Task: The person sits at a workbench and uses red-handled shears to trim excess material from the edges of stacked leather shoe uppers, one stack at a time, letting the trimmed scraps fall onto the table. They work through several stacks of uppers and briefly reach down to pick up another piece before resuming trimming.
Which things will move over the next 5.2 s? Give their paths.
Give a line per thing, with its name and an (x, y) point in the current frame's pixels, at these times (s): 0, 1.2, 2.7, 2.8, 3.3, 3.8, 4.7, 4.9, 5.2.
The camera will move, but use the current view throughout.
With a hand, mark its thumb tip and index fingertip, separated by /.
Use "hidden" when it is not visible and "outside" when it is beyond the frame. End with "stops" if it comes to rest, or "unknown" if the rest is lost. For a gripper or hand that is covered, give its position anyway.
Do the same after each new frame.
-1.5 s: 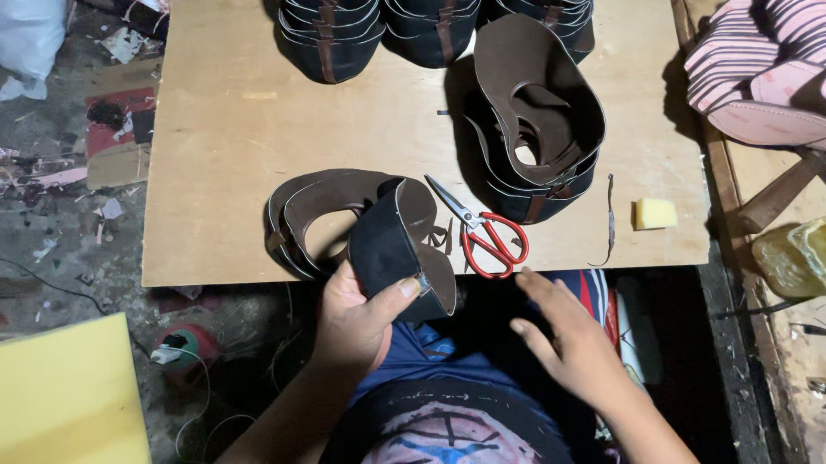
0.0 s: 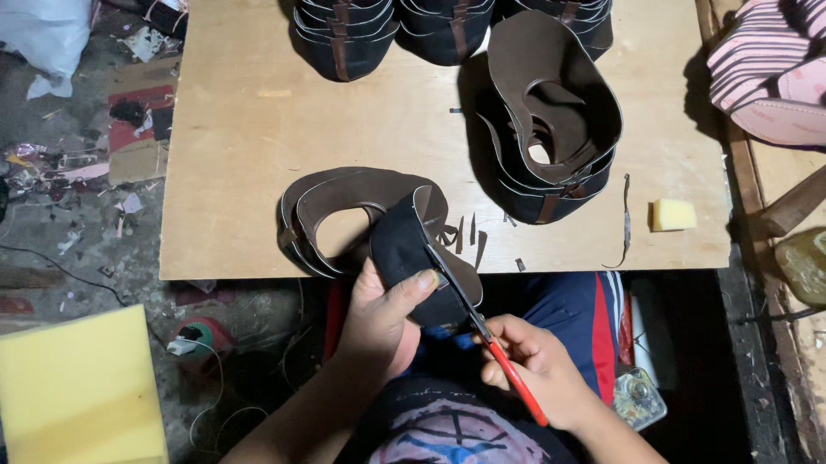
red-handled shears: (485, 335) (510, 336) (506, 340) (507, 340) (566, 291) (511, 345) (579, 311) (651, 290) (685, 149)
black leather shoe upper with brown lining: (423, 258) (428, 258) (423, 254) (425, 254) (470, 266) (415, 248) (467, 254) (491, 245) (616, 67)
left hand: (429, 278)/(422, 230) (438, 285)/(425, 227) (446, 284)/(422, 229) (447, 286)/(423, 230) (494, 330)/(474, 244) (423, 271)/(414, 224) (485, 358)/(478, 290) (511, 368)/(484, 271) (467, 307)/(452, 259)
right hand: (480, 370)/(478, 347) (496, 363)/(491, 338) (489, 380)/(496, 336) (493, 373)/(497, 343) (518, 339)/(533, 301) (501, 393)/(504, 344) (528, 371)/(530, 315) (554, 329)/(584, 277) (625, 174)/(673, 133)

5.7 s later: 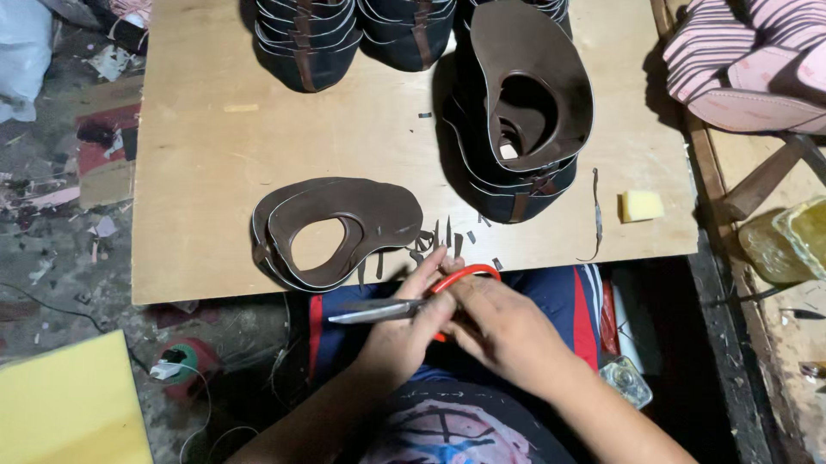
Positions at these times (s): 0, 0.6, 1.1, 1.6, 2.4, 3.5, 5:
red-handled shears: (423, 307) (382, 318) (381, 313) (387, 309) (390, 312) (386, 301) (458, 269)
black leather shoe upper with brown lining: (342, 231) (342, 231) (342, 231) (342, 231) (342, 231) (342, 231) (345, 192)
left hand: (443, 297)/(455, 266) (386, 287)/(409, 271) (382, 285)/(407, 274) (381, 278)/(409, 269) (382, 280)/(411, 271) (374, 274)/(399, 270) (345, 267)/(349, 262)
right hand: (455, 329)/(457, 280) (664, 274)/(590, 237) (639, 331)/(650, 306) (602, 312)/(633, 281) (586, 319)/(611, 289) (592, 297)/(606, 271) (453, 290)/(458, 256)

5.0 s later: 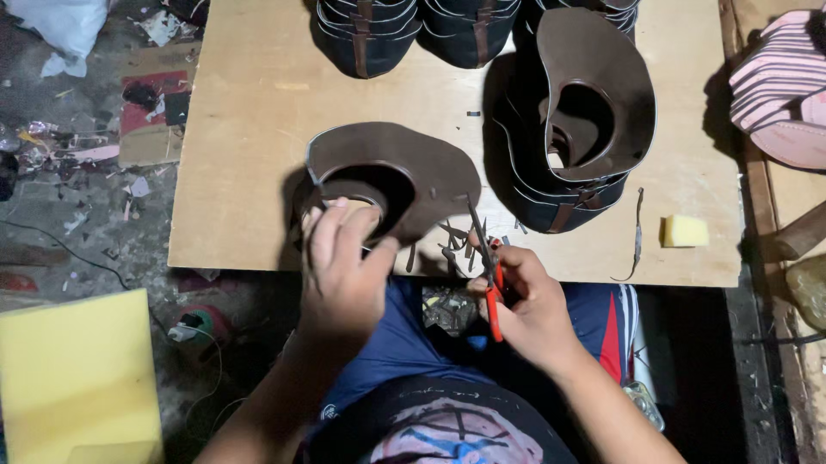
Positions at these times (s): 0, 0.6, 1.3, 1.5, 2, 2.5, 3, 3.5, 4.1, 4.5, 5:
red-handled shears: (490, 273) (511, 322) (519, 340) (515, 345) (511, 349) (509, 348) (507, 346) (506, 348) (510, 349) (512, 354) (519, 346)
black leather shoe upper with brown lining: (391, 183) (468, 304) (431, 246) (433, 250) (437, 255) (443, 263) (443, 262) (449, 281) (460, 287) (443, 268) (451, 274)
left hand: (382, 258)/(386, 253) (412, 250)/(452, 246) (454, 283)/(461, 239) (454, 287)/(463, 243) (459, 295)/(470, 250) (461, 304)/(470, 246) (439, 277)/(451, 228) (460, 297)/(454, 237) (469, 320)/(465, 252) (456, 300)/(444, 234) (467, 310)/(458, 234)
right hand: (483, 294)/(492, 261) (491, 330)/(514, 299) (517, 373)/(499, 344) (515, 376)/(499, 352) (513, 377)/(492, 359) (513, 373)/(490, 356) (506, 376)/(487, 357) (513, 376)/(485, 357) (503, 367)/(488, 354) (495, 382)/(494, 347) (501, 371)/(507, 351)

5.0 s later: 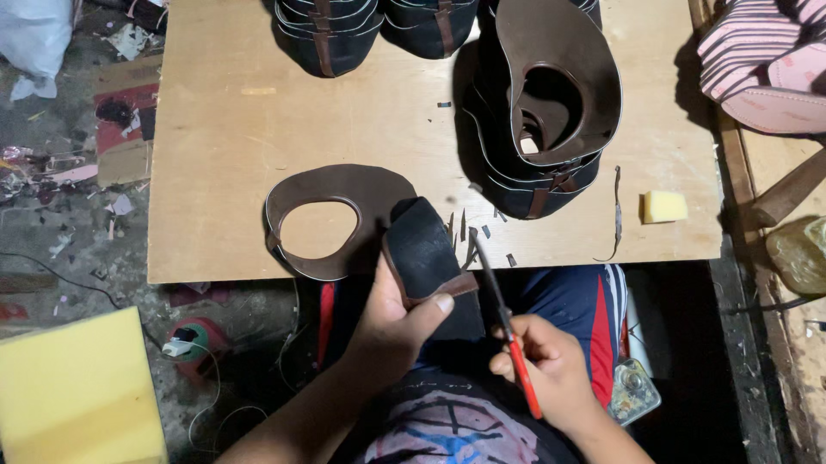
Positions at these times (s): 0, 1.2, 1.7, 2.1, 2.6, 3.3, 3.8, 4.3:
red-handled shears: (510, 333) hidden (582, 166) (489, 316) (486, 324) stops
black leather shoe upper with brown lining: (431, 267) (549, 79) stops
black leather shoe upper with brown lining: (341, 219) (361, 210) (356, 229) (400, 247) (409, 252) (413, 256) (409, 238) (406, 240)
left hand: (448, 302)/(435, 226) (310, 242)/(307, 232) (338, 255)/(341, 209) (416, 269)/(418, 228) (422, 277)/(425, 242) (430, 291)/(441, 248) (407, 266)/(409, 221) (416, 268)/(423, 229)

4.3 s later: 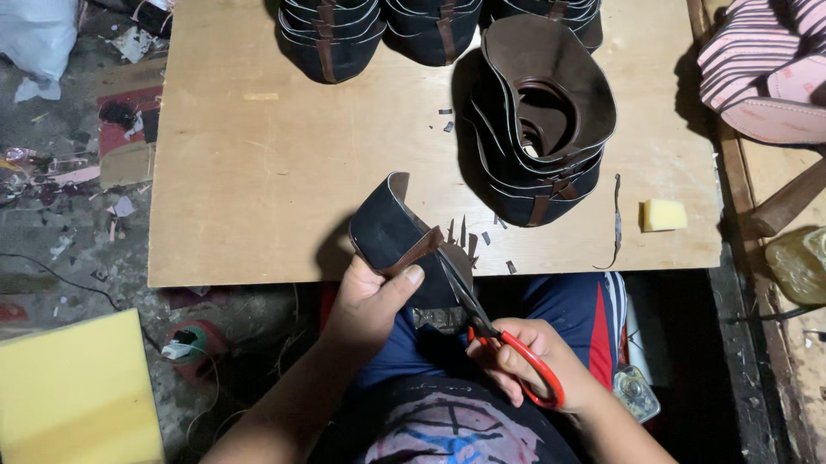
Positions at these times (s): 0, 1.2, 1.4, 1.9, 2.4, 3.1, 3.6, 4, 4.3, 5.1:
red-handled shears: (488, 330) (471, 324) (480, 335) (482, 333) (480, 326) (477, 332) (490, 322) (487, 329) (529, 274) (551, 126)
black leather shoe upper with brown lining: (408, 245) (422, 241) (420, 250) (418, 248) (419, 270) (421, 271) (409, 256) (408, 261) (404, 235) (556, 59)
left hand: (417, 272)/(425, 233) (401, 269)/(395, 264) (408, 269)/(386, 247) (417, 265)/(405, 229) (434, 280)/(426, 238) (440, 295)/(422, 241) (426, 281)/(412, 227) (426, 277)/(410, 223) (449, 317)/(452, 271) (419, 289)/(405, 256)
right hand: (501, 348)/(474, 355) (469, 358)/(484, 329) (477, 367)/(474, 348) (479, 369)/(478, 352) (475, 350)/(465, 334) (468, 353)/(466, 341) (475, 353)/(475, 326) (472, 356)/(472, 335) (484, 332)/(495, 288) (563, 176)/(576, 134)

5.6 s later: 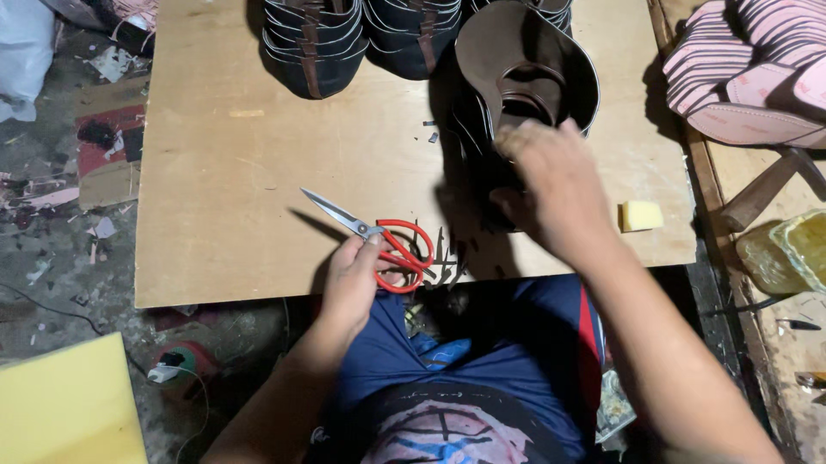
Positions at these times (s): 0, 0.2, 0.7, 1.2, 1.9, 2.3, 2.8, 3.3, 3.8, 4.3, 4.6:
red-handled shears: (374, 237) (364, 230) stops
black leather shoe upper with brown lining: (527, 75) (530, 73) (525, 78) (548, 60) hidden hidden hidden hidden hidden hidden hidden
stack of nested black leather shoe uppers: (523, 121) (523, 116) (519, 118) (534, 103) (527, 165) (495, 273) (487, 268) (484, 275) (695, 41) (631, 0) outside
left hand: (375, 237)/(389, 237) (366, 227)/(376, 231) (376, 243)/(348, 218) (437, 269)/(427, 230) (436, 272)/(419, 233) (440, 272)/(445, 238) (453, 278)/(428, 229) (428, 266)/(433, 236) (311, 207)/(270, 182) (317, 213)/(279, 183) (318, 212)/(281, 182)
right hand: (502, 208)/(498, 154) (528, 179)/(530, 144) (492, 188)/(514, 160) (505, 169)/(517, 150) (525, 233)/(527, 206) (536, 285)/(511, 282) (509, 284)/(511, 274) (519, 295)/(503, 282) (617, 148)/(649, 98) (580, 49)/(614, 13) (560, 48)/(585, 10)

